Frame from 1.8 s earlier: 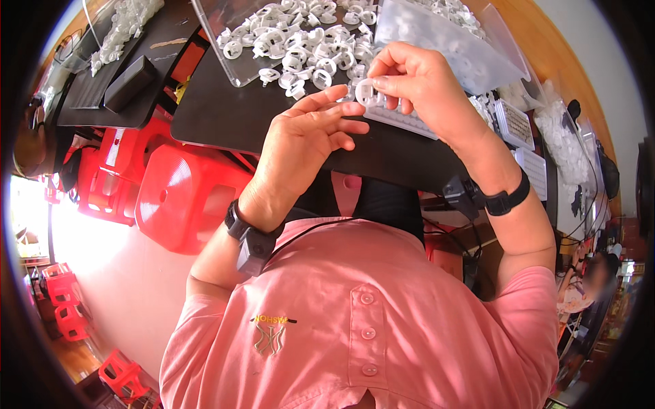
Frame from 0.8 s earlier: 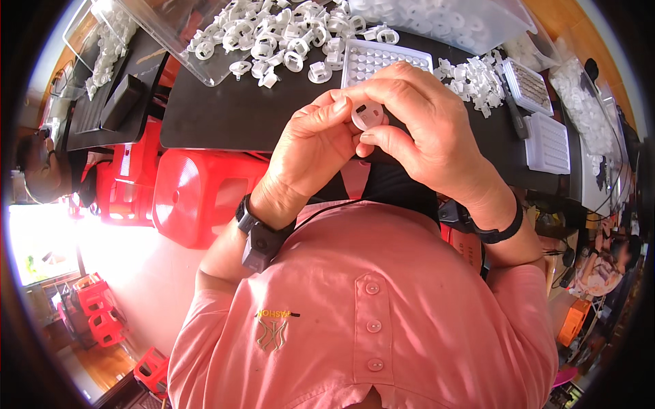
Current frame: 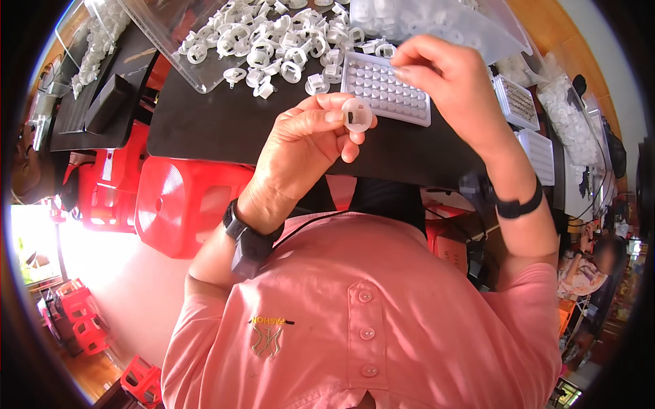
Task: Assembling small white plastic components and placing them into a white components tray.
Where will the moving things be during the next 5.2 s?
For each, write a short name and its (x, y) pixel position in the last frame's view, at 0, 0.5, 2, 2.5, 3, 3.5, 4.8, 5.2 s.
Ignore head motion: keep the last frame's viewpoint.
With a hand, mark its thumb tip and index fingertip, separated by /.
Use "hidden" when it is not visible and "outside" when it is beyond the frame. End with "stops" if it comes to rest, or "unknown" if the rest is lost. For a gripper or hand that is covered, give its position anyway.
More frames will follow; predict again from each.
white plastic ring housing: (356, 115) (353, 121) (347, 102) (354, 115) (354, 118) (358, 121) (361, 127) (365, 130)
left hand: (334, 106)/(358, 107) (330, 118)/(356, 112) (321, 100)/(341, 88) (338, 112)/(354, 100) (338, 116)/(353, 105) (338, 118)/(355, 104) (345, 125)/(356, 111) (351, 131)/(361, 116)
right hand: (397, 78)/(394, 67) (362, 66)/(358, 58) (322, 191)/(327, 186) (368, 119)/(367, 111) (367, 123)/(371, 120) (368, 133)/(370, 125) (369, 145)/(376, 141) (388, 135)/(389, 128)

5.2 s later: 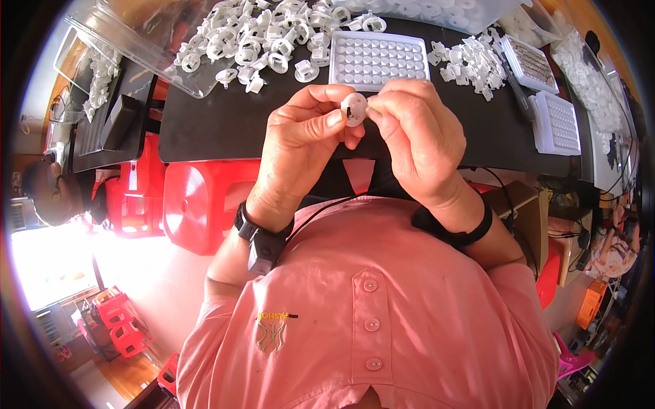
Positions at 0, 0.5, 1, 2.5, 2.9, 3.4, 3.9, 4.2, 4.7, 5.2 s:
left hand: (337, 113)/(348, 95) (336, 115)/(344, 97) (335, 115)/(343, 98) (347, 122)/(351, 102) (340, 122)/(343, 99) (333, 120)/(335, 94) (331, 122)/(334, 95) (335, 121)/(336, 96) (326, 116)/(340, 95) (334, 116)/(342, 95)
right hand: (377, 111)/(373, 103) (361, 115)/(365, 111) (362, 118)/(366, 116) (378, 114)/(378, 112) (371, 112)/(365, 110) (354, 114)/(359, 111) (353, 116)/(359, 111) (355, 116)/(358, 112) (347, 105)/(363, 103) (351, 108)/(366, 108)

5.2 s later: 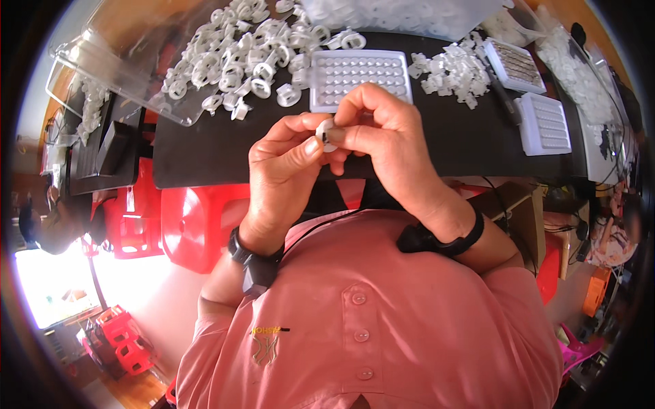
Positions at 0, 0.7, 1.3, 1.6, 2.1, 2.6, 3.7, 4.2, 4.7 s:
white plastic ring housing: (327, 135) (320, 134) (315, 132) (319, 133) (305, 128) (300, 128) (305, 132) (303, 135) (318, 130)
white dimpled tray lid: (360, 78) (361, 81) (372, 65) (377, 50) (575, 101) (546, 124) (551, 126) (544, 118) (544, 124)
small silver button battery: hidden (321, 135) (317, 133) (320, 135) (305, 130) (300, 130) (305, 135) (312, 133) (320, 132)
left hand: (316, 142)/(323, 120) (293, 135)/(319, 118) (288, 138)/(315, 117) (291, 140)/(318, 119) (278, 135)/(304, 109) (282, 134)/(299, 108) (290, 148)/(301, 121) (286, 149)/(297, 127) (290, 136)/(315, 110)
right hand: (332, 132)/(346, 132) (409, 117)/(407, 111) (432, 78)/(435, 75) (446, 75)/(453, 73) (600, 143)/(600, 132) (576, 147)/(575, 143) (543, 155)/(554, 151) (535, 150)/(547, 136) (452, 98)/(452, 90)

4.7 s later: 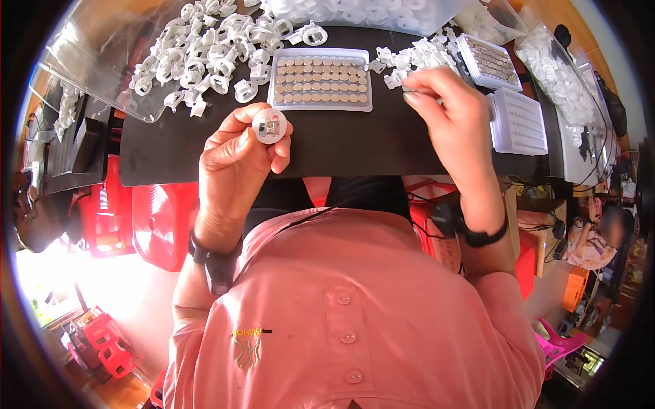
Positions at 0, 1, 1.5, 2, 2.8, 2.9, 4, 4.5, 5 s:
white plastic ring housing: (269, 126) (267, 128) (273, 111) (273, 111) (267, 112) (267, 111) (265, 112) (269, 115) (277, 111)
small silver button battery: (271, 128) (269, 130) (275, 112) hidden hidden hidden hidden (272, 117) hidden
small silver button battery: hidden (369, 68) (252, 172) (270, 136) (267, 113) (267, 112) hidden (271, 113) hidden
left hand: (240, 132)/(268, 106) (242, 131)/(268, 113) (245, 114)/(264, 94) (248, 112)/(266, 93) (248, 112)/(268, 96) (248, 111)/(268, 96) (247, 112)/(269, 100) (247, 116)/(273, 101) (266, 120)/(274, 99)
right hand: (416, 93)/(415, 85) (377, 61)/(373, 60) (270, 168)/(254, 161) (282, 146)/(266, 133) (276, 109)/(278, 107) (276, 108)/(278, 107) (274, 111)/(280, 112) (277, 107)/(282, 101) (280, 106)/(288, 106)

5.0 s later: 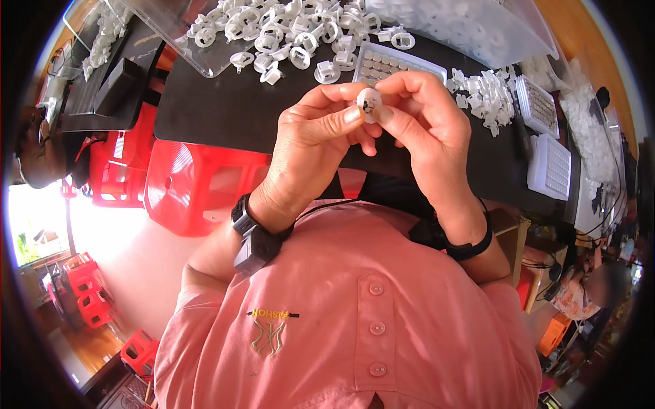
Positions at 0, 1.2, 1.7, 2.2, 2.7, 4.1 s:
white plastic ring housing: (369, 105) (359, 113) (347, 105) (350, 108) (347, 105) (355, 101)
small white plastic battery cover: hidden hidden (486, 140) (485, 144) (484, 151) (358, 98)
left hand: (355, 110)/(364, 91) (344, 115)/(362, 92) (327, 102)/(353, 86) (326, 103)/(355, 87) (322, 100)/(354, 86) (330, 96)/(354, 83)
right hand: (377, 102)/(383, 104) (442, 136)/(451, 128) (495, 152)/(497, 144) (490, 147)/(487, 138) (483, 157)/(487, 150) (367, 96)/(371, 99)

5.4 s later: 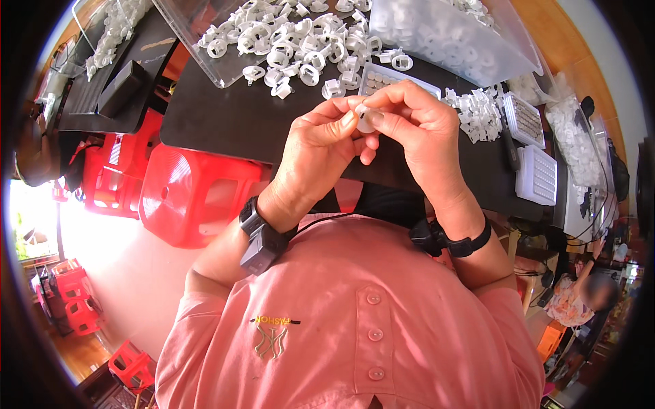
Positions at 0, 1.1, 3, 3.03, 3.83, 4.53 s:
white plastic ring housing: hidden hidden (371, 92) (372, 98) (388, 124) (388, 125)
left hand: (350, 109)/(366, 105) (349, 114)/(364, 110) (326, 114)/(339, 93) (330, 112)/(341, 91) (367, 105)/(375, 105) (360, 108)/(379, 109)
right hand: (371, 115)/(370, 111) (366, 118)/(366, 109) (382, 79)/(386, 89) (386, 89)/(387, 103) (404, 119)/(415, 125) (383, 141)/(401, 108)

